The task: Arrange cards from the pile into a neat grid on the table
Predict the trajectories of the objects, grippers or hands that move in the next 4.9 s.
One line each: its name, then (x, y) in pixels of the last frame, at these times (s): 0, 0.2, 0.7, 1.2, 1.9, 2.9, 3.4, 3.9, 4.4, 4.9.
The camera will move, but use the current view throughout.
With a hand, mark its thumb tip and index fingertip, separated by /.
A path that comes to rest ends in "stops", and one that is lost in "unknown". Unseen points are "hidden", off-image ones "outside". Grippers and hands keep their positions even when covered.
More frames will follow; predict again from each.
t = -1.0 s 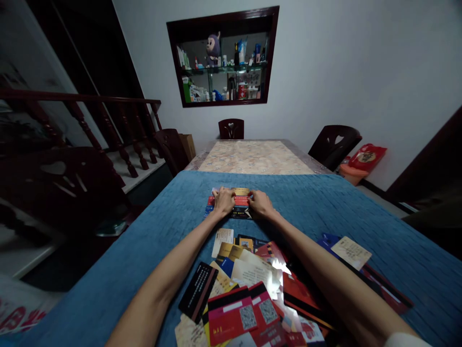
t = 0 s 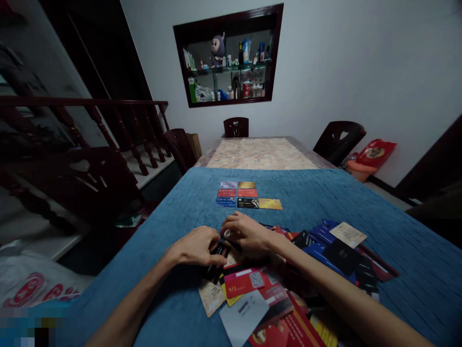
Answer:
black card with white text: (219, 256) (218, 254) (218, 249) (219, 242) (215, 232) (217, 229) (217, 228) (217, 226) (222, 217) (227, 193)
left hand: (225, 261)/(210, 255) (222, 270)/(206, 263) (220, 263)/(217, 253) (210, 246)/(213, 247) (206, 230)/(209, 233) (205, 232)/(207, 234) (204, 231)/(210, 230) (206, 225)/(210, 223) (211, 220)/(215, 207) (218, 200)/(225, 185)
right hand: (230, 238)/(221, 238) (229, 250)/(215, 250) (228, 251)/(218, 246) (223, 238)/(221, 239) (230, 230)/(221, 228) (230, 234)/(218, 222) (232, 232)/(220, 221) (230, 233)/(220, 218) (236, 222)/(226, 210) (236, 201)/(231, 188)

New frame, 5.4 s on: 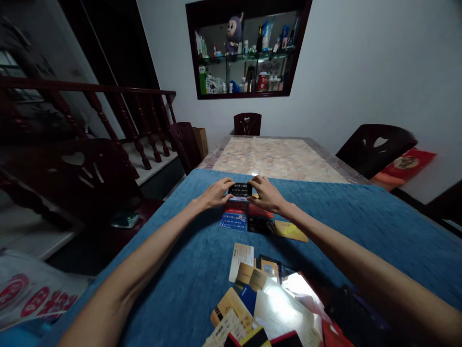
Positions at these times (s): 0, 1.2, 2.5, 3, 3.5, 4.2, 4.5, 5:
black card with white back: (242, 260) (242, 260) (242, 260) (232, 261) (223, 261) (218, 266) (216, 266) (217, 252)
right hand: (248, 197)/(245, 186) (247, 190)/(244, 185) (253, 203)/(248, 201) (247, 230)/(240, 227) (229, 266)/(224, 252) (223, 282)/(221, 265) (222, 283)/(220, 265) (234, 261)/(229, 262)

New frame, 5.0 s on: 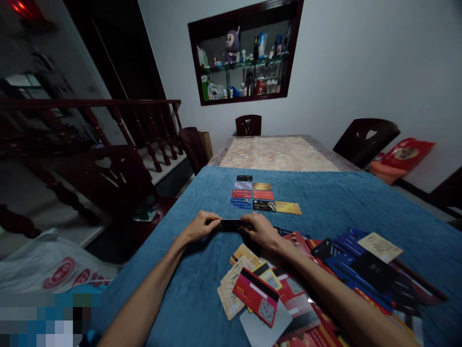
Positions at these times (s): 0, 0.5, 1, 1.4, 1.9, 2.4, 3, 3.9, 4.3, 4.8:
black card with white back: (230, 223) (230, 223) (234, 219) (228, 223) (226, 224) (229, 222) (238, 209) (262, 198) (262, 201) (264, 204)
left hand: (220, 222)/(223, 227) (219, 223)/(225, 225) (224, 227)/(227, 230) (228, 225)/(229, 227) (220, 222)/(218, 225) (222, 224)/(224, 222) (232, 211)/(233, 204) (255, 205)/(258, 192) (255, 207)/(259, 198) (257, 210)/(260, 201)
right hand: (244, 227)/(240, 229) (244, 227)/(241, 231) (240, 215)/(237, 216) (234, 222)/(231, 221) (238, 230)/(236, 233) (243, 223)/(237, 221) (249, 219)/(242, 201) (272, 204)/(269, 194) (271, 208)/(270, 201) (272, 209)/(271, 204)

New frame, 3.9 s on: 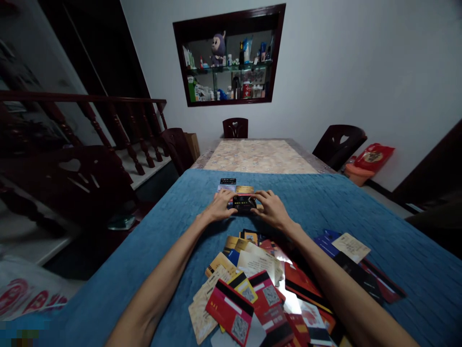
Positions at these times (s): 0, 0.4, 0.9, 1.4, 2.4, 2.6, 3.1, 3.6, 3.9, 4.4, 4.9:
red VIP card with QR code: (230, 311) (230, 311) (230, 311) (230, 311) (230, 311) (226, 301) (219, 279) (213, 262) (210, 253) (209, 249) (217, 238)
red VIP card with QR code: (265, 292) (265, 292) (265, 292) (265, 292) (265, 292) (269, 297) (246, 261) (243, 265) stops
silver-gray card: (232, 338) (232, 338) (232, 338) (232, 338) (232, 338) outside (226, 293) (221, 271) (218, 272) stops
left hand: (235, 210)/(240, 197) (236, 213)/(240, 203) (238, 215)/(242, 206) (240, 214)/(243, 209) (245, 329)/(268, 262) outside/(291, 323) (247, 290)/(263, 263) (228, 258)/(236, 231) (211, 268)/(216, 241) (207, 261)/(213, 246) (210, 237)/(211, 244)
right hand: (253, 209)/(250, 199) (252, 212)/(252, 205) (253, 214)/(252, 208) (253, 215)/(252, 209) (255, 204)/(252, 201) (255, 204)/(252, 203) (256, 207)/(253, 208) (245, 232)/(239, 225) (249, 237)/(246, 236) (235, 241)/(229, 237) (228, 239)/(224, 241)

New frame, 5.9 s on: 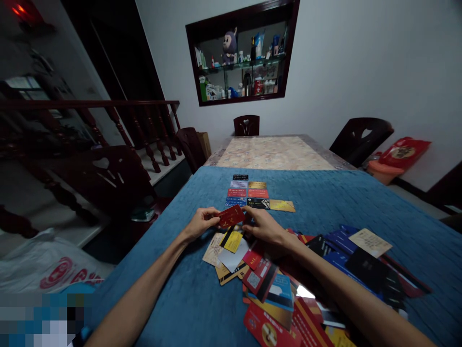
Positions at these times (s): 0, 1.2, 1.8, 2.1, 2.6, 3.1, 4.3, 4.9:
red VIP card with QR code: (231, 217) (238, 224) (236, 217) (234, 214) (253, 199) (279, 193) stops
left hand: (224, 221)/(225, 219) (227, 219)/(227, 208) (226, 219)/(229, 212) (226, 216)/(227, 208) (244, 206)/(249, 192) (270, 197)/(275, 189) (274, 195)/(277, 193) (272, 193)/(276, 195)
right hand: (245, 228)/(237, 216) (246, 220)/(240, 218) (244, 221)/(238, 208) (245, 218)/(238, 205) (263, 205)/(257, 193) (288, 200)/(281, 188) (287, 198)/(284, 192) (286, 197)/(284, 193)

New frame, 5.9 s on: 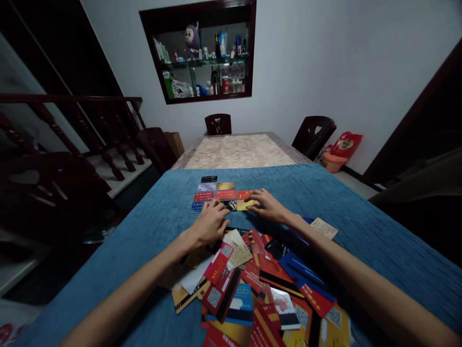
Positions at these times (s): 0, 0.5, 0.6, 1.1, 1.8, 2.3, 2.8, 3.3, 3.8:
red VIP card with QR code: (219, 262) (228, 260) (233, 259) (247, 258) (247, 251) (245, 241) (248, 235) (252, 237) (244, 233)
left hand: (229, 222)/(231, 217) (233, 275)/(230, 259) (238, 275)/(236, 256) (247, 268)/(256, 250) (237, 259)/(248, 257) (224, 251)/(247, 241) (232, 243)/(243, 239) (239, 244)/(245, 240) (242, 246)/(247, 239)
right hand: (247, 208)/(243, 204) (239, 258)/(230, 249) (242, 258)/(234, 249) (253, 262)/(244, 245) (257, 250)/(250, 247) (262, 242)/(252, 235) (260, 243)/(253, 233) (256, 251)/(246, 245) (259, 239)/(254, 240)

